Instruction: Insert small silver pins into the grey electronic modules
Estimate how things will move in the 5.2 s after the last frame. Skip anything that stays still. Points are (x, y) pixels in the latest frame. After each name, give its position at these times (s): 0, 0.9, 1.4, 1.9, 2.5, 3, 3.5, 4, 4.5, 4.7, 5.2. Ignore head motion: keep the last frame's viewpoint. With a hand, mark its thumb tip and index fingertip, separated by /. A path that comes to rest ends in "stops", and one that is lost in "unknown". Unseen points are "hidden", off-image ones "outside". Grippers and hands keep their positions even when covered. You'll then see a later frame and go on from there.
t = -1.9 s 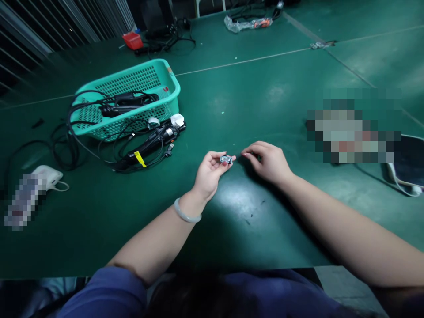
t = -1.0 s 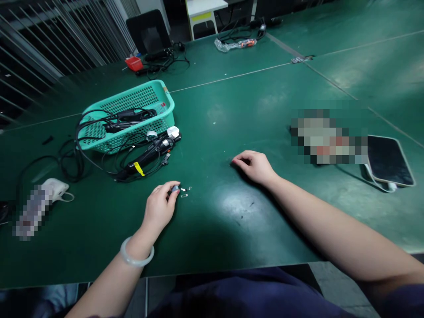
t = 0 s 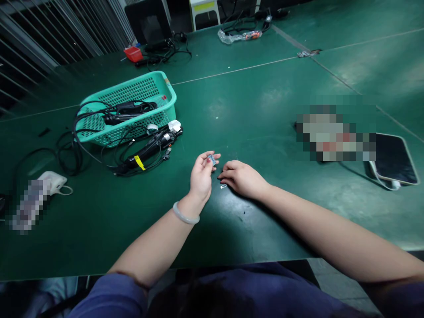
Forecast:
small grey electronic module: (211, 159) (225, 167) (225, 169) (217, 162) (217, 162) (221, 164) (219, 162) (216, 161) (222, 163) (223, 163) (216, 160)
small silver pin: hidden hidden hidden (224, 175) (225, 168) (225, 161) hidden hidden hidden hidden hidden
left hand: (211, 158)/(213, 154) (229, 166)/(227, 160) (230, 167)/(229, 161) (216, 161)/(216, 156) (217, 163)/(218, 157) (223, 163)/(219, 161) (217, 161)/(215, 161) (215, 161)/(213, 154) (226, 165)/(220, 159) (226, 166)/(221, 159) (216, 161)/(213, 157)
right hand: (221, 181)/(217, 179) (227, 164)/(228, 165) (227, 165)/(228, 167) (229, 168)/(224, 163) (227, 170)/(226, 173) (228, 161)/(226, 163) (230, 160)/(227, 163) (224, 169)/(225, 170) (227, 165)/(230, 166) (228, 164)/(231, 165) (224, 186)/(223, 187)

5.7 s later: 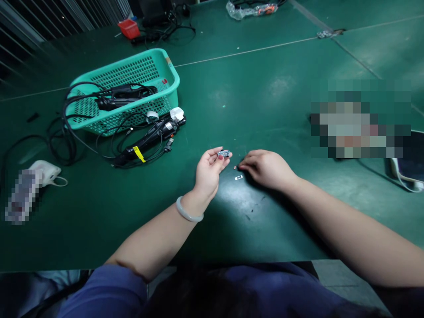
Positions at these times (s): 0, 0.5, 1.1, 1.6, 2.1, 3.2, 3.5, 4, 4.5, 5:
small grey electronic module: (224, 154) (227, 156) (238, 167) (238, 167) (227, 156) (234, 159) (233, 160) (229, 158) (190, 158) (173, 177)
rectangular slotted silver pin: (238, 178) (238, 178) hidden hidden (236, 178) (240, 160) (237, 160) hidden hidden hidden
small silver pin: (235, 168) (238, 166) (242, 162) hidden hidden hidden hidden hidden hidden hidden
left hand: (223, 155)/(222, 150) (225, 155)/(224, 150) (239, 164)/(240, 161) (237, 164)/(238, 162) (225, 156)/(225, 151) (236, 162)/(232, 154) (237, 164)/(232, 155) (228, 158)/(227, 153) (188, 158)/(187, 153) (175, 177)/(178, 172)
right hand: (241, 167)/(239, 171) (235, 163)/(235, 167) (244, 162)/(245, 168) (249, 152)/(244, 156) (237, 175)/(238, 178) (243, 159)/(242, 161) (239, 159)/(238, 160) (244, 150)/(242, 153) (249, 148)/(247, 153) (249, 150)/(246, 154)

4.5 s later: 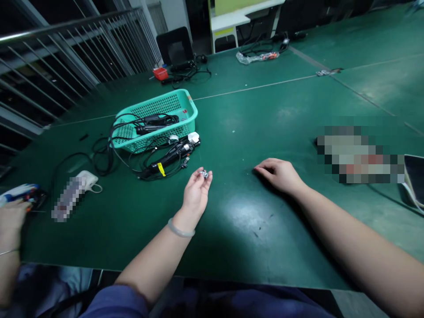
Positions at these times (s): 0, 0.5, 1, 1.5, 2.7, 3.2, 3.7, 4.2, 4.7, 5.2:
small grey electronic module: (204, 174) (189, 189) (222, 172) (226, 170) (242, 179) (231, 170) (232, 172) (240, 177) (236, 174) (235, 173)
left hand: (203, 174)/(202, 170) (191, 190)/(193, 186) (223, 174)/(227, 171) (226, 168)/(227, 164) (249, 182)/(244, 175) (231, 170)/(228, 166) (235, 171)/(229, 167) (248, 180)/(240, 172) (244, 177)/(236, 170) (243, 177)/(236, 169)
right hand: (256, 168)/(255, 172) (257, 169)/(255, 173) (254, 174)/(251, 176) (241, 189)/(239, 191) (241, 178)/(246, 180) (246, 173)/(241, 171) (246, 174)/(245, 179) (241, 173)/(242, 176) (244, 177)/(239, 175) (246, 177)/(236, 174)

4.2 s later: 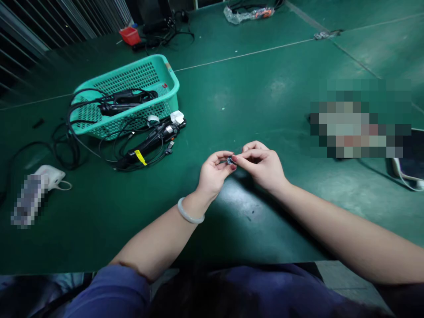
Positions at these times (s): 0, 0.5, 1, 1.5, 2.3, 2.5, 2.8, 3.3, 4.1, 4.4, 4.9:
small grey electronic module: (231, 162) (226, 158) (226, 157) (212, 151) (226, 159) (226, 159) (226, 160) (213, 151) (215, 153) stops
small silver pin: hidden hidden hidden (222, 169) hidden hidden hidden (222, 169) (223, 176) (223, 178) (224, 179)
left hand: (240, 165)/(231, 155) (235, 162)/(226, 154) (234, 161)/(226, 153) (214, 151)/(211, 144) (235, 162)/(224, 155) (237, 163)/(223, 156) (238, 164)/(225, 158) (216, 151)/(211, 147) (218, 153)/(214, 148) (221, 153)/(214, 148) (222, 153)/(215, 148)
right hand: (232, 157)/(233, 160) (235, 161)/(230, 159) (237, 161)/(227, 158) (226, 168)/(224, 169) (235, 161)/(233, 161) (236, 161)/(233, 161) (236, 162)/(232, 163) (227, 169)/(221, 165) (226, 175)/(226, 178) (226, 174)/(222, 176) (226, 176)/(227, 179)

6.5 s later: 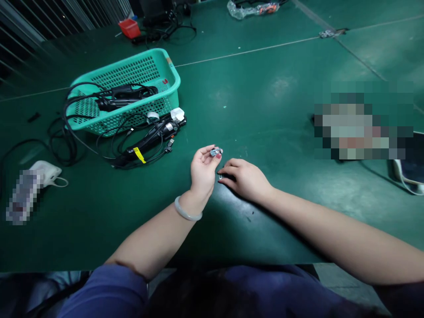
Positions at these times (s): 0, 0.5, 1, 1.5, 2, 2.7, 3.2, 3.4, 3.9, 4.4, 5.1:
small grey electronic module: (216, 152) (218, 152) (219, 153) (224, 156) (234, 162) (222, 155) (190, 149) (173, 157) (224, 153) (225, 157) (227, 158)
rectangular slotted silver pin: (220, 177) (228, 171) (227, 173) (238, 160) (239, 161) (238, 164) (237, 165) (236, 165) (236, 167) (237, 155) (232, 158)
left hand: (221, 153)/(214, 147) (223, 154)/(216, 147) (225, 155)/(217, 148) (231, 159)/(223, 151) (242, 168)/(233, 157) (226, 157)/(222, 147) (187, 151)/(185, 144) (174, 160)/(174, 151) (225, 157)/(222, 148) (231, 159)/(223, 152) (234, 161)/(226, 153)
right hand: (220, 180)/(218, 173) (232, 171)/(227, 167) (234, 169)/(232, 173) (246, 156)/(244, 160) (244, 158)/(241, 160) (250, 149)/(247, 150) (247, 154)/(242, 154) (237, 166)/(231, 162) (241, 164)/(239, 166) (246, 152)/(243, 157) (237, 157)/(234, 160)

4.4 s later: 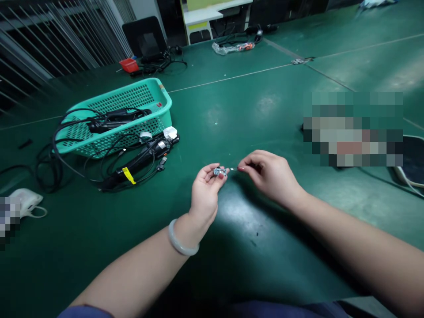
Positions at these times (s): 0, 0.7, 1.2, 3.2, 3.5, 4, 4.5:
small grey electronic module: (220, 171) (222, 173) (223, 173) (159, 189) (211, 171) (217, 161) (216, 160)
left hand: (226, 173)/(218, 166) (230, 175)/(220, 167) (232, 176)/(221, 168) (164, 192)/(166, 185) (215, 173)/(217, 169) (217, 161)/(219, 159) (216, 159)/(219, 156)
right hand: (241, 165)/(239, 170) (233, 170)/(230, 175) (233, 171)/(230, 174) (376, 192)/(367, 188) (278, 206)/(266, 194) (229, 176)/(228, 176) (233, 172)/(231, 173)

